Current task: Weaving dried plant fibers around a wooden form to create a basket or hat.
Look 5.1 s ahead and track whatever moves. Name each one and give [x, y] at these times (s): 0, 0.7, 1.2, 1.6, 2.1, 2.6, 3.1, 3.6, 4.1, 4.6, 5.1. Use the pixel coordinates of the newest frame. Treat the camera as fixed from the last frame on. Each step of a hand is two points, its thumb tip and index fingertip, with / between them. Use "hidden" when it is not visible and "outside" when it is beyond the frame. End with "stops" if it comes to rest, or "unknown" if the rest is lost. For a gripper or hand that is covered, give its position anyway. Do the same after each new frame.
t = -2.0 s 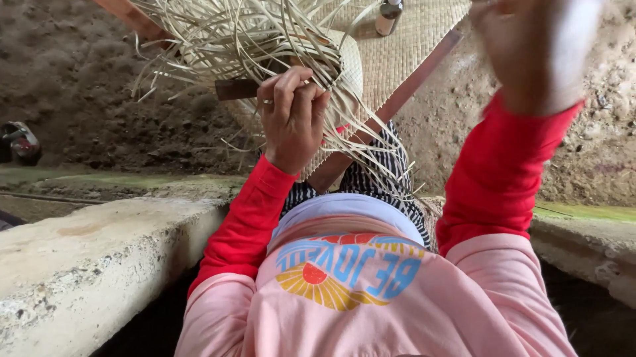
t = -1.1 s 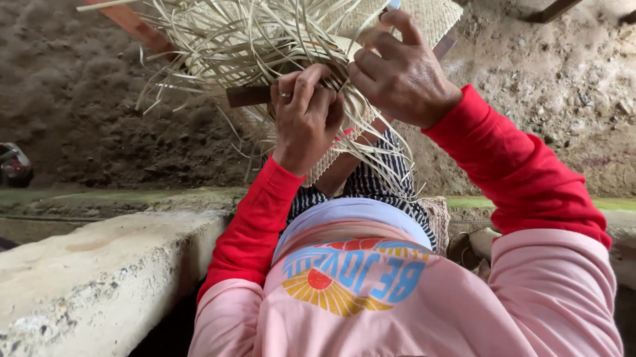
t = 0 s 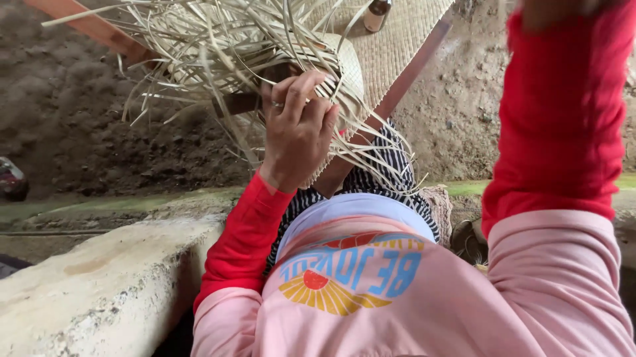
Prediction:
partly woven straw piece with loose fiber strips: [310, 61] [318, 97] [304, 93] [298, 88] [296, 91] [314, 101] [320, 99] [297, 98] [295, 95] [303, 95] [318, 100]
left hand: [335, 100]/[323, 111] [297, 141]/[291, 143] [300, 138]/[296, 142] [301, 135]/[296, 141] [300, 141]/[297, 144] [306, 133]/[296, 144] [306, 131]/[294, 144] [311, 135]/[295, 147] [307, 135]/[301, 127] [310, 135]/[293, 124] [312, 132]/[297, 126]
right hand: [466, 12]/[471, 17] [367, 99]/[345, 90] [297, 133]/[297, 131] [299, 127]/[300, 127] [293, 122]/[296, 127] [320, 167]/[321, 163] [327, 150]/[323, 142] [302, 128]/[305, 135] [305, 129]/[301, 114] [312, 134]/[316, 131] [328, 141]/[334, 143]

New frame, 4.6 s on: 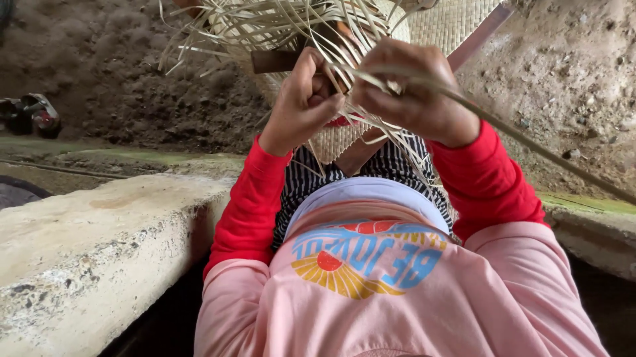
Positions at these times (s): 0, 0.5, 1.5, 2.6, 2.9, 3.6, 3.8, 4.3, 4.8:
partly woven straw piece with loose fiber strips: [348, 50] [361, 59] [348, 44] [365, 54] [358, 51] [348, 48] [358, 52] [365, 57] [357, 51]
left hand: [347, 96]/[330, 82] [349, 93]/[334, 85] [349, 92]/[334, 60] [351, 85]/[323, 36] [354, 84]/[321, 30] [353, 86]/[333, 44] [352, 86]/[333, 45] [349, 79]/[330, 23] [366, 78]/[353, 15]
right hand: [351, 92]/[355, 89] [364, 106]/[369, 110] [346, 76]/[350, 60] [364, 103]/[367, 101] [359, 72]/[359, 78] [352, 55]/[351, 52] [374, 67]/[382, 73] [383, 99]/[378, 96] [367, 68]/[370, 81]

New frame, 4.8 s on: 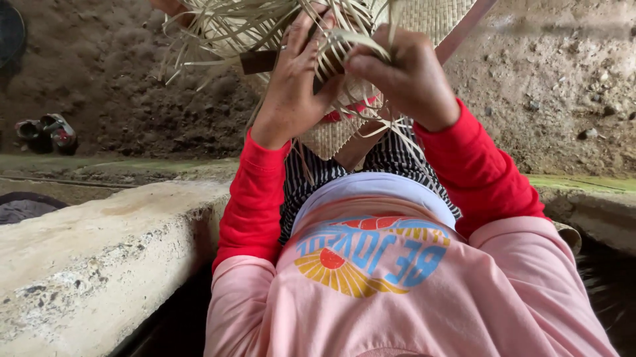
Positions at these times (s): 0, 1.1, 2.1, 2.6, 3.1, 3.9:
left hand: [352, 74]/[331, 13] [336, 69]/[310, 9] [337, 63]/[318, 5] [339, 62]/[330, 11] [343, 60]/[330, 5] [337, 54]/[333, 14]
right hand: [348, 64]/[352, 77] [364, 102]/[374, 96] [338, 48]/[336, 37] [337, 37]/[347, 44] [363, 79]/[375, 79] [343, 24]/[340, 14]

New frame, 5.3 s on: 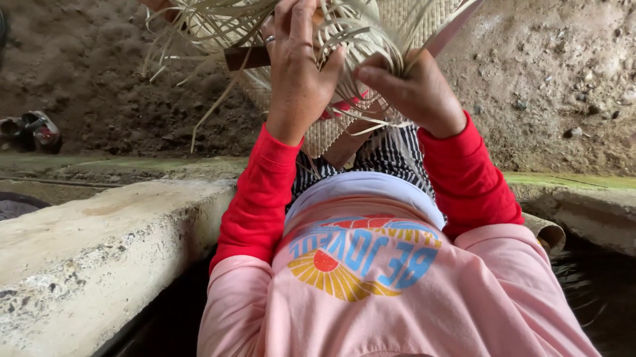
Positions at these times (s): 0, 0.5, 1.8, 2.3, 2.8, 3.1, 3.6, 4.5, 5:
left hand: [341, 49]/outside [343, 48]/[325, 1] [335, 50]/outside [337, 52]/outside [341, 48]/outside [338, 38]/outside [351, 34]/outside [350, 38]/outside [349, 39]/outside
right hand: [358, 74]/[366, 91] [355, 52]/[355, 55] [387, 60]/[403, 73] [367, 78]/[368, 90] [356, 42]/[357, 53] [351, 31]/[373, 31] [341, 8]/[354, 16] [364, 56]/[373, 59] [371, 53]/[375, 64]

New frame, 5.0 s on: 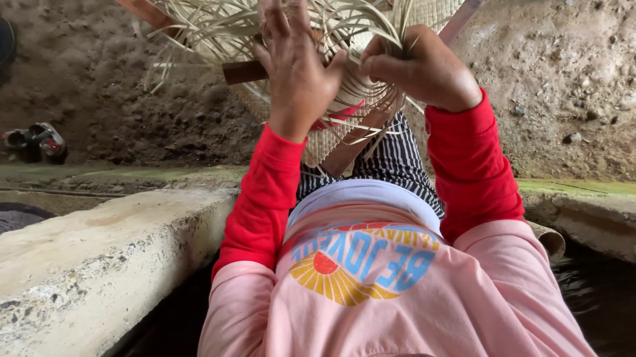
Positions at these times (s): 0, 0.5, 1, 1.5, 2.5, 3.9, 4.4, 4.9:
partly woven straw piece with loose fiber strips: [338, 52] [333, 50] [335, 47] [341, 51] [340, 48] [343, 53] [329, 58] [324, 61]
left hand: [346, 52]/outside [341, 37]/outside [346, 37]/outside [345, 51]/outside [344, 48]/outside [342, 44]/[352, 0] unknown
right hand: [365, 66]/[370, 77] [348, 31]/[355, 21] [353, 24]/[362, 32] [378, 65]/[389, 81] [358, 46]/[355, 42] [414, 66]/[430, 74] [369, 91]/[377, 72] [443, 74]/[445, 72]

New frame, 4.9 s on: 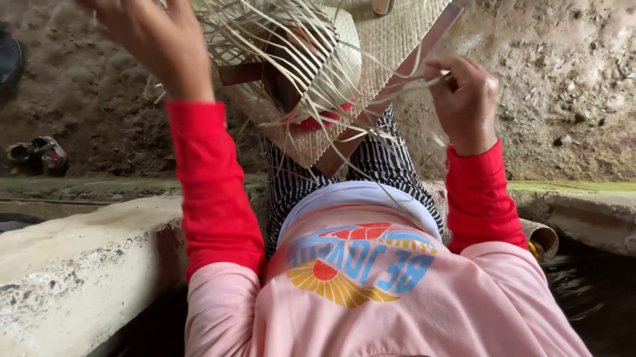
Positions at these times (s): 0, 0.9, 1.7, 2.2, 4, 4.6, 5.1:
partly woven straw piece with loose fiber strips: [313, 60] [321, 46] [314, 57] [313, 57] [306, 55] [323, 57] [314, 61]
right hand: [426, 68]/[428, 67] [373, 40]/[365, 35] [348, 27]/[353, 33] [342, 25]/[332, 11] unknown

